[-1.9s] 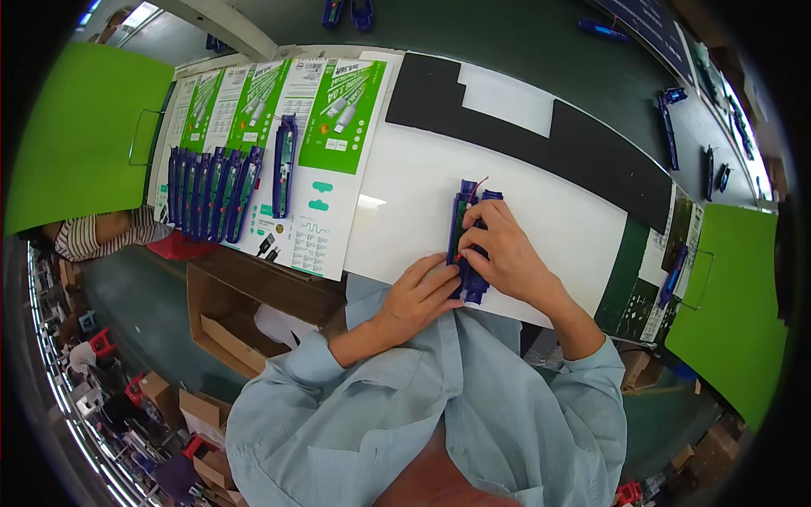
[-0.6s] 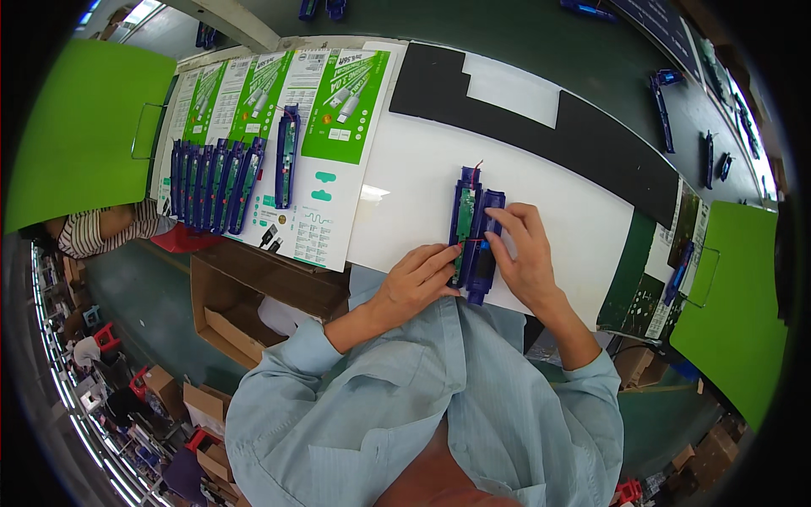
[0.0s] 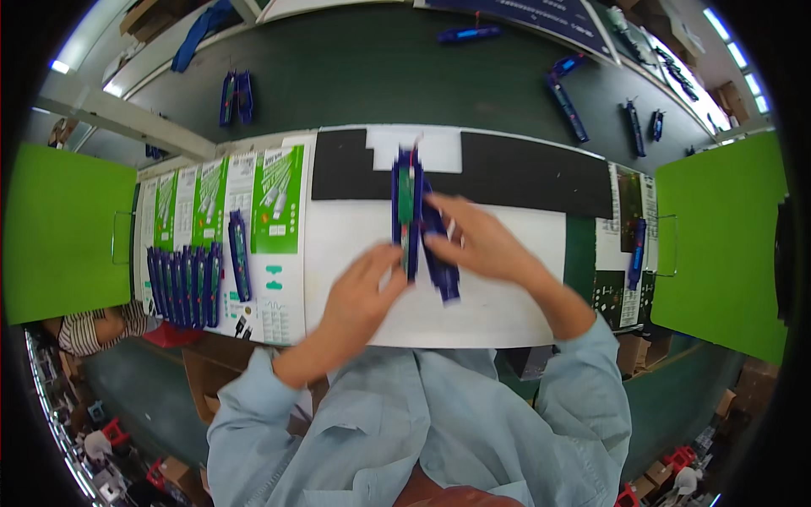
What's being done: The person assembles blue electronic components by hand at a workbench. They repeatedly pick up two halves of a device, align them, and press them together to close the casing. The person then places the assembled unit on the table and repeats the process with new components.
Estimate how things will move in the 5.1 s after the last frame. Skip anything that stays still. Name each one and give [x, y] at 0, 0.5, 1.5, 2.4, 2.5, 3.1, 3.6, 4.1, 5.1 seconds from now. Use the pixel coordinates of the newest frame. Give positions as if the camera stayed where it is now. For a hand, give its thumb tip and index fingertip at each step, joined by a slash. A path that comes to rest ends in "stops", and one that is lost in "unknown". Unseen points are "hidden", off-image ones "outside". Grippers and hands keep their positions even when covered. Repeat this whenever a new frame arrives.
blue casing half with circuit board: [407, 212] [373, 75] stops
blue casing half with battery: [438, 247] [390, 80] stops
blue casing half with circuit board: [568, 109] [568, 109] [412, 232] [371, 273] [372, 271] [381, 279] [388, 272] [389, 273] [380, 276]
blue casing half with battery: [469, 34] [445, 31] [440, 224] [410, 269] [403, 269] [411, 268] [414, 264] [419, 265] [409, 274]
small black foam pad: hidden hidden hidden hidden hidden [372, 157] [425, 271] [417, 284] [408, 290]
left hand: [404, 280]/[397, 268] [426, 204]/[432, 174] [400, 230]/[404, 211] [368, 256]/[360, 224] [369, 259]/[358, 226] [381, 199]/[375, 180] [401, 323]/[406, 305] [403, 333]/[418, 315] [389, 281]/[388, 275]
right hand: [431, 237]/[427, 192] [460, 49]/[459, 24] [428, 236]/[442, 206] [413, 297]/[387, 291] [417, 295]/[390, 294] [370, 154]/[376, 145] [428, 259]/[429, 253] [416, 278]/[421, 271] [402, 275]/[400, 267]

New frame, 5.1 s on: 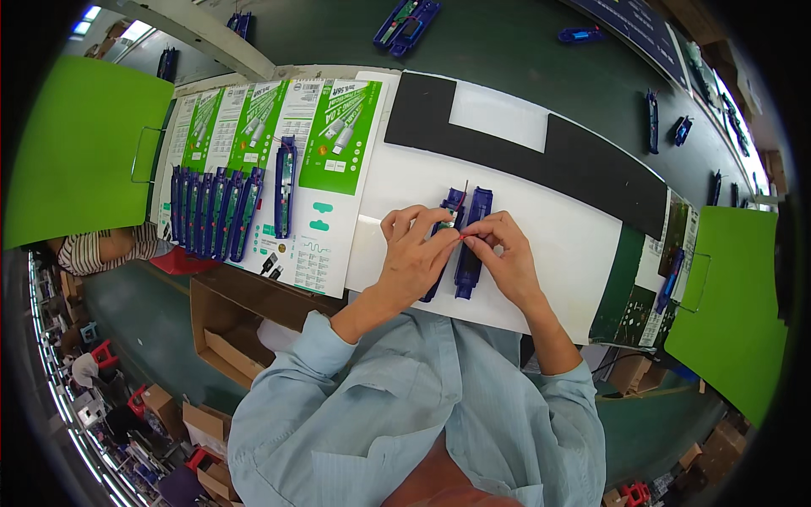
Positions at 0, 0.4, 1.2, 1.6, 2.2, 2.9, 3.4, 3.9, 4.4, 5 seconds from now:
blue casing half with circuit board: [444, 238] [442, 244] [443, 234] [441, 237] [435, 238] [446, 199] [440, 5] [401, 9] stops
blue casing half with battery: [473, 243] [471, 259] [458, 265] [456, 268] [452, 265] [480, 217] [458, 7] [420, 10] stops
blue casing half with circuit board: [653, 122] [653, 122] [653, 122] [653, 122] [653, 122] [653, 122] [653, 122] [598, 78] [477, 212] [450, 241]
blue casing half with battery: [580, 35] [580, 35] [580, 35] [580, 35] [580, 35] [580, 35] [522, 6] [619, 80] [498, 243] [486, 241]
small black foam pad: [469, 260] [471, 271] hidden hidden hidden [478, 230] [450, 96] [424, 17] stops
left hand: [452, 246]/[454, 239] [436, 273]/[437, 252] [435, 295]/[437, 274] [438, 312]/[438, 287] [434, 311]/[433, 283] [422, 280]/[434, 258] [468, 69]/[478, 54] [590, 118]/[597, 109] [447, 280]/[465, 266] [448, 158]/[447, 111]
right hand: [467, 242]/[467, 234] [462, 256]/[465, 249] [447, 262]/[447, 257] [448, 261]/[450, 259] [447, 266]/[443, 254] [469, 259]/[472, 204] [487, 20]/[501, 1] [588, 121]/[603, 96] [482, 303]/[489, 276] [455, 93]/[453, 72]

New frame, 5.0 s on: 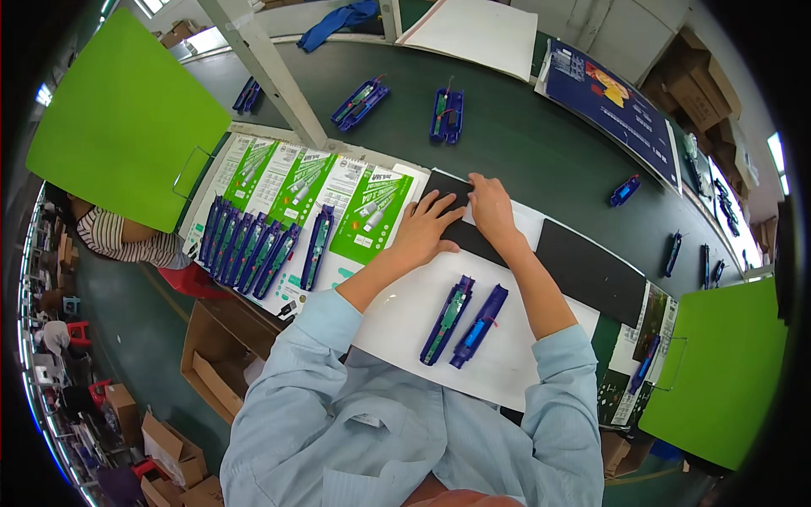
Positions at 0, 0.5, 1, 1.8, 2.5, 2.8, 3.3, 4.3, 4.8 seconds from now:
small black foam pad: hidden [477, 192] [480, 344] [470, 340] [468, 342] [468, 342] [465, 343] hidden hidden
left hand: [456, 251]/[462, 210] [455, 249]/[461, 210] [444, 370]/[461, 357] [446, 368]/[462, 358] [449, 324]/[470, 317] [453, 325]/[455, 317] [440, 341]/[442, 330] [431, 375]/[441, 352] [432, 375]/[443, 354]
right hand: [471, 196]/[472, 177] [483, 195]/[492, 173] [489, 339]/[498, 311] [478, 331]/[494, 301] [467, 325]/[469, 319] [465, 329]/[467, 322] [462, 332]/[465, 327] [452, 334]/[454, 331] [453, 332]/[454, 330]

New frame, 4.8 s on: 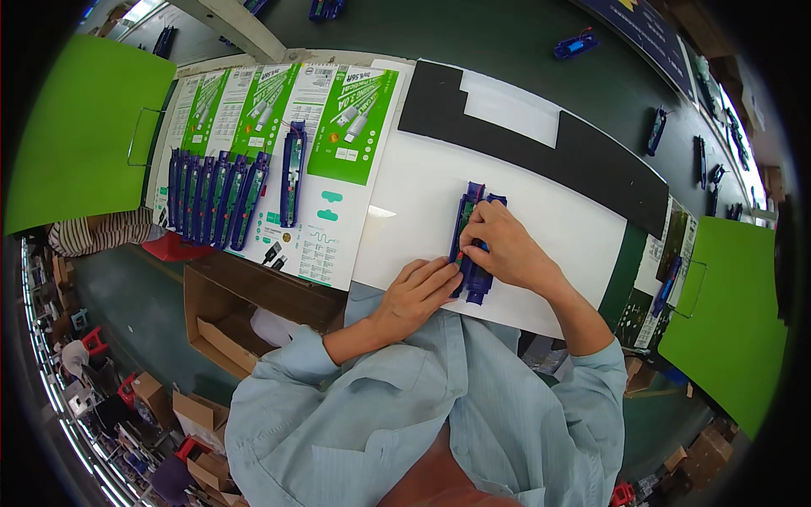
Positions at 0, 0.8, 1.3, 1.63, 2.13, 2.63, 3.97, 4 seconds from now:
blue casing half with circuit board: [465, 231] [464, 232] [461, 228] [460, 98] [400, 12] stops
blue casing half with battery: [485, 250] [484, 251] [484, 249] [491, 114] [423, 18] stops
blue casing half with circuit board: [655, 132] [655, 132] [655, 132] [655, 132] [655, 132] [634, 97] [448, 229] [448, 229]
blue casing half with battery: [575, 44] [575, 44] [575, 44] [575, 44] [543, 14] [637, 103] [493, 231] [493, 231]
small black foam pad: hidden hidden [479, 266] [489, 123] [423, 23] stops
left hand: [448, 301]/[460, 276] [448, 302]/[459, 277] [446, 297]/[454, 275] [464, 151]/[470, 135] [515, 159]/[529, 143] [496, 207]/[510, 189] [458, 145]/[453, 118] [459, 145]/[453, 118]
right hand: [469, 250]/[469, 247] [468, 256]/[468, 255] [472, 288]/[487, 236] [494, 141]/[491, 100] [499, 27]/[510, 17] [608, 97]/[622, 95] [456, 100]/[458, 91] [457, 100]/[460, 92]

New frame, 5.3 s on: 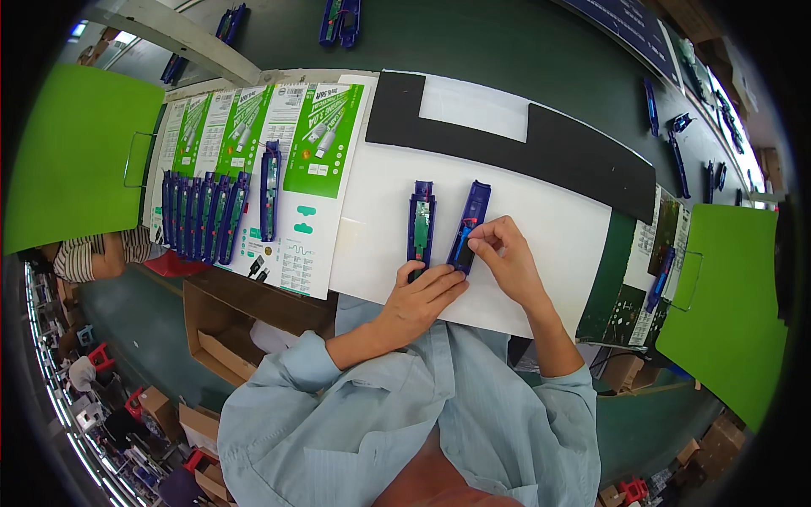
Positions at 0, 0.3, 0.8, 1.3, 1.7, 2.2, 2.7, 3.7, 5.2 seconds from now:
blue casing half with circuit board: [421, 232] [421, 232] [421, 240] [420, 241] [419, 243] [425, 240] [435, 235] [436, 233] [426, 25]
blue casing half with battery: [469, 229] [467, 229] [458, 243] [457, 246] [449, 246] [451, 251] [460, 252] [462, 248] [445, 37]
blue casing half with battery: [651, 105] [651, 105] [651, 105] [651, 105] [651, 105] [651, 105] [651, 105] [651, 105] [611, 62]
small black foam pad: [465, 251] [464, 249] [457, 261] [457, 261] [451, 261] hidden hidden [461, 265] [443, 42]
left hand: [446, 299]/[463, 284] [444, 298]/[461, 284] [434, 228]/[453, 218] [434, 248]/[431, 234] [417, 268]/[419, 255] [428, 297]/[428, 277] [429, 303]/[433, 286] [424, 298]/[427, 280] [497, 186]/[509, 155]
right hand: [472, 243]/[475, 237] [472, 230]/[478, 213] [451, 230]/[453, 223] [449, 235]/[450, 231] [437, 250]/[438, 242] [433, 256]/[433, 253] [431, 252]/[434, 249] [446, 261]/[449, 225] [596, 82]/[611, 72]

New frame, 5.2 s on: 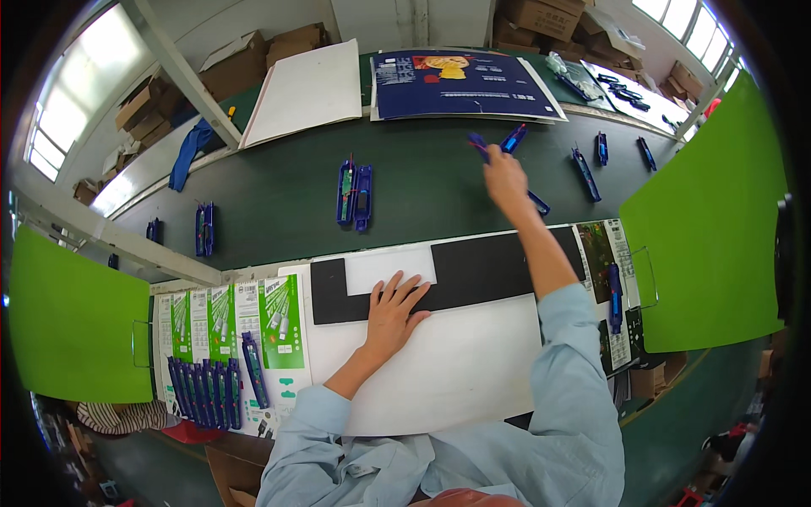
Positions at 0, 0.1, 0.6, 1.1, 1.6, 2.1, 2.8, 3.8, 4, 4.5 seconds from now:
blue casing half with circuit board: [536, 202] [508, 181] [402, 364] [388, 385] [393, 384] [393, 384] [396, 376] [396, 375] [393, 375] [389, 389]
blue casing half with battery: [484, 150] [506, 169] [411, 340] [408, 378] [413, 378] [413, 378] [419, 374] stops
small black foam pad: hidden hidden hidden hidden [355, 258] [350, 262] [419, 386] [414, 392] stops
left hand: [428, 314]/[427, 286] [434, 312]/[433, 283] [393, 336]/[394, 320] [391, 357]/[379, 334] [371, 309]/[359, 286] [374, 311]/[360, 287] [423, 428]/[421, 413] [424, 429]/[424, 413] [408, 417]/[406, 400] [391, 366]/[391, 360]
right hand: [483, 174]/[491, 156] [511, 186]/[520, 163] [418, 362]/[414, 324] [410, 385]/[425, 352] [358, 257]/[361, 250] [350, 259]/[356, 251] [426, 375]/[429, 374] [412, 369]/[418, 361] [402, 369]/[407, 363] [408, 372]/[409, 367]

